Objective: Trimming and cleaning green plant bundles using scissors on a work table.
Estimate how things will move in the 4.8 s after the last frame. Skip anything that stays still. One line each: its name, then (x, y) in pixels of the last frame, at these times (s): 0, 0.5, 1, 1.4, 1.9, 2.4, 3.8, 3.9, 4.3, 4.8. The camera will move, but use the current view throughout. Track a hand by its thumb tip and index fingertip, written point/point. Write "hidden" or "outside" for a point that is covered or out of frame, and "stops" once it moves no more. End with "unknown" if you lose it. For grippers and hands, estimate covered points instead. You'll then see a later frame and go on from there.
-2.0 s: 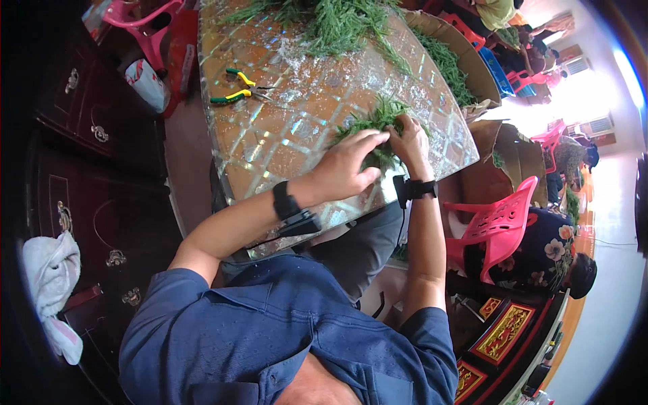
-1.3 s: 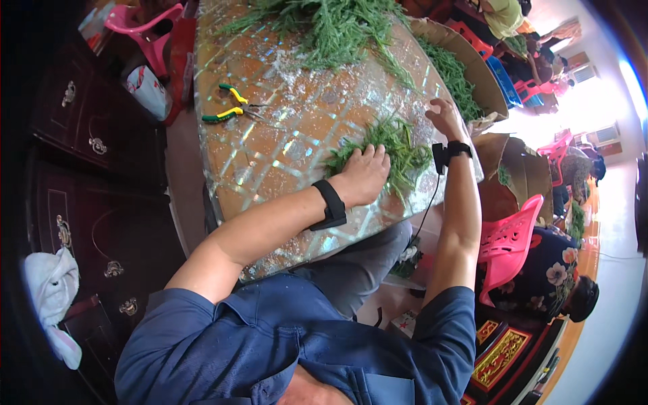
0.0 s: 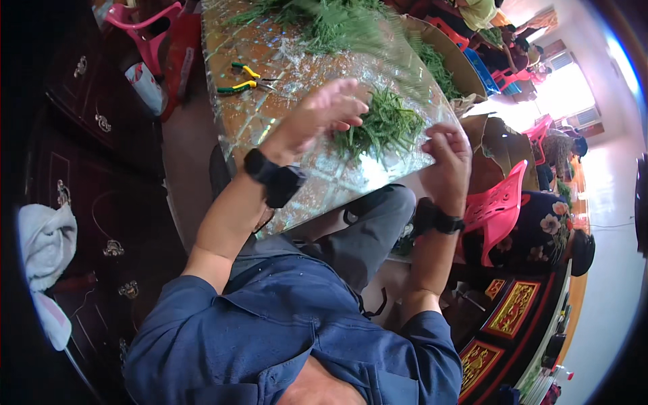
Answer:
green plant sprig: (403, 69) (241, 130) (262, 160) (281, 151) (280, 163) (288, 159) (284, 172) (283, 173) (283, 177) (282, 181)
left hand: (361, 107)/(360, 94) (259, 121)/(272, 122) (269, 144)/(279, 144) (256, 142)/(257, 145) (263, 140)/(268, 138) (296, 134)/(297, 136) (289, 149)/(291, 148) (288, 148)/(289, 147) (290, 149)/(289, 150) (292, 150)/(290, 153)
right hand: (436, 134)/(435, 126) (341, 174)/(332, 161) (327, 148)/(317, 137) (343, 151)/(330, 143) (332, 139)/(317, 146) (309, 142)/(298, 154) (297, 149)/(295, 158) (295, 153)/(294, 159) (294, 164)/(294, 160) (304, 162)/(300, 150)

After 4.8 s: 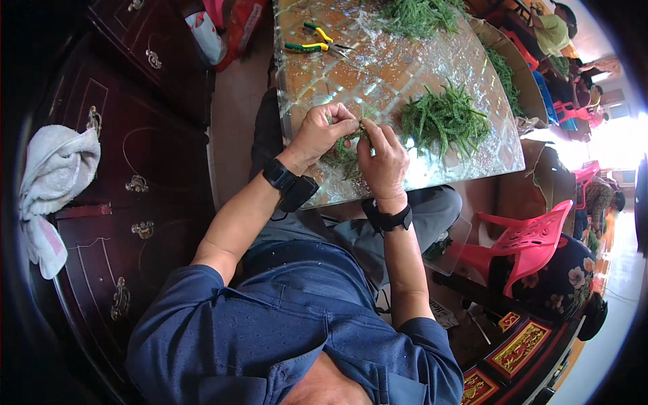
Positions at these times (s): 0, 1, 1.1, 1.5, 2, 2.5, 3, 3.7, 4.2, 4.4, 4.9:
green plant sprig: (345, 151) (352, 158) (352, 158) (357, 167) (346, 159) (346, 166) (350, 160) (351, 164) (353, 162) (360, 163) (358, 160)
left hand: (358, 123)/(355, 125) (364, 125)/(363, 129) (367, 126)/(366, 130) (371, 132)/(369, 134) (359, 121)/(359, 123) (364, 132)/(362, 135) (366, 127)/(363, 131) (369, 131)/(366, 135) stops
right hand: (367, 139)/(367, 125) (375, 139)/(377, 131) (375, 138)/(377, 134) (376, 131)/(371, 136) (367, 136)/(372, 127) (369, 149)/(365, 139) (365, 143)/(361, 140) (368, 157)/(359, 153) (371, 149)/(374, 144) (377, 143)/(375, 144) (381, 136)/(372, 142)

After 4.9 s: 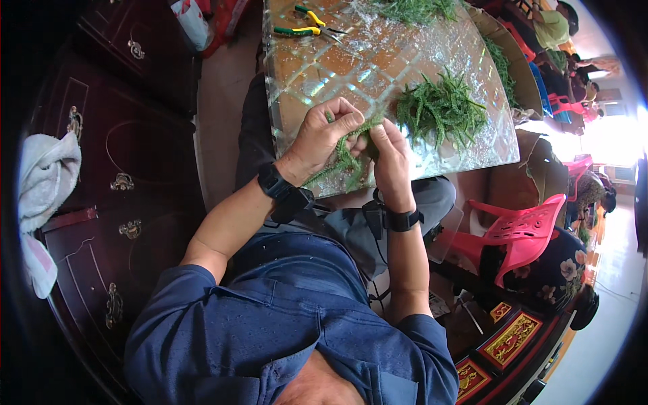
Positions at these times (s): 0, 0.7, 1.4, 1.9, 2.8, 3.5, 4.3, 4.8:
yellow and green handled pliers: (318, 28) (318, 28) (318, 28) (318, 28) (318, 28) (315, 27) (312, 31) (308, 38)
green plant sprig: (351, 152) (347, 153) (354, 156) (355, 156) (350, 146) (363, 133) (362, 131) (359, 128)
left hand: (364, 119)/(361, 124) (359, 117)/(357, 122) (366, 119)/(364, 124) (362, 129)/(359, 125) (353, 124)/(350, 121) (307, 42)/(312, 11) (308, 42)/(310, 17) (298, 49)/(294, 32)
right hand: (375, 126)/(366, 132) (371, 131)/(368, 140) (373, 133)/(365, 131) (370, 124)/(362, 126) (363, 125)/(359, 123) (387, 114)/(381, 115) (382, 116)/(380, 113) (379, 115)/(376, 113)

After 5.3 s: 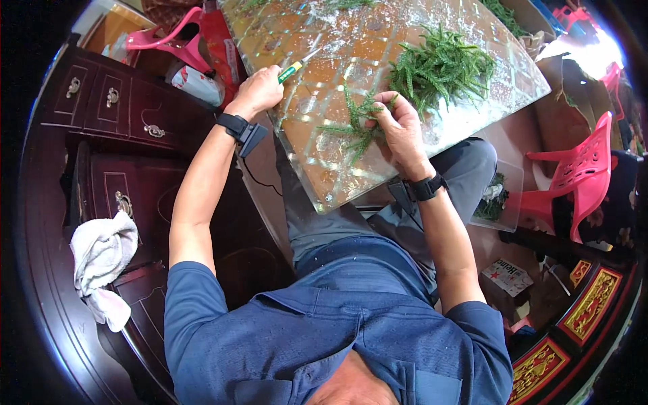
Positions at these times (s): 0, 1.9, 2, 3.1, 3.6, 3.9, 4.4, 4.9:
yellow and green handled pliers: (295, 68) (353, 118) (354, 118) (351, 120) (331, 113) (317, 108) stops
green plant sprig: (361, 124) (365, 136) (365, 136) (373, 140) (408, 111) (371, 50) (338, 58) (338, 58)
left hand: (277, 82)/(277, 73) (333, 143)/(343, 124) (334, 143)/(343, 124) (352, 142)/(346, 133) (339, 128)/(350, 136) (328, 118)/(344, 126) stops
right hand: (375, 104)/(372, 101) (375, 111)/(372, 111) (376, 111)/(372, 111) (379, 114)/(375, 118) (421, 88)/(412, 90) (393, 44)/(381, 42) (422, 44)/(420, 40) (430, 54)/(430, 48)

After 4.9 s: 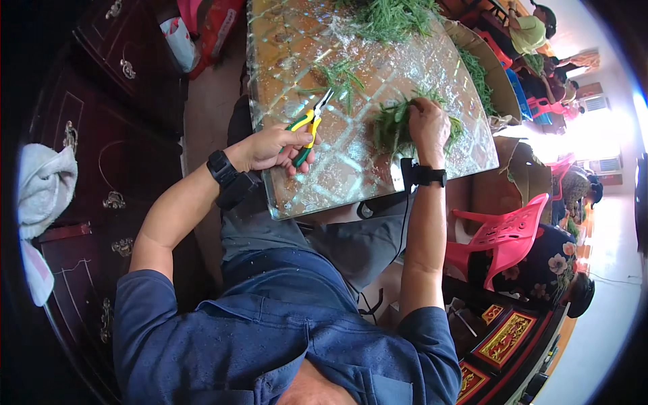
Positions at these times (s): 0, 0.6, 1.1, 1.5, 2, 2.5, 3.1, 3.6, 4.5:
yellow and green handled pliers: (312, 117) (323, 132) (348, 141) (346, 145) (341, 143) (341, 143) (337, 146) (335, 135) (333, 147)
looped green plant sprig: (425, 107) (475, 134) (418, 154) (409, 154) (385, 159) (381, 162) (364, 161) (348, 156) (341, 166)
left hand: (312, 135)/(318, 144) (320, 153)/(327, 150) (337, 170)/(341, 142) (335, 174)/(338, 143) (334, 170)/(334, 141) (333, 169)/(333, 144) (327, 170)/(328, 144) (327, 160)/(327, 139) (310, 167)/(320, 149)
right hand: (416, 107)/(417, 102) (475, 123)/(472, 110) (417, 143)/(414, 124) (407, 142)/(402, 126) (381, 144)/(379, 129) (377, 143)/(374, 133) (375, 141)/(372, 143) (357, 145)/(359, 145) (351, 147)/(353, 148)

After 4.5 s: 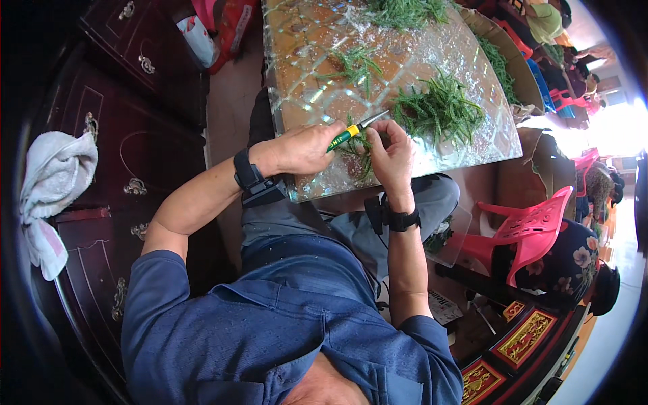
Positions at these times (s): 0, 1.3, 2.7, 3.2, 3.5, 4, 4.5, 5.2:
yellow and green handled pliers: (352, 131) (363, 147) (345, 70) (350, 114) (347, 125) (348, 129) (352, 133) (360, 149)
looped green plant sprig: (359, 148) (373, 170) (363, 57) (363, 50) stops
looped green plant sprig: hidden hidden hidden hidden (448, 104) (455, 123) (415, 152) (406, 162)
left hand: (329, 150)/(339, 133) (359, 167)/(354, 169) (350, 66)/(353, 78) (346, 127)/(357, 133) (341, 145)/(351, 144) (345, 149)/(353, 148) (348, 155)/(355, 153) (356, 175)/(362, 166)
right hand: (370, 131)/(373, 132) (383, 145)/(383, 149) (434, 120)/(431, 114) (432, 125)/(433, 112) (445, 119)/(448, 108) (489, 130)/(491, 123) (429, 152)/(436, 153) (418, 152)/(430, 149)

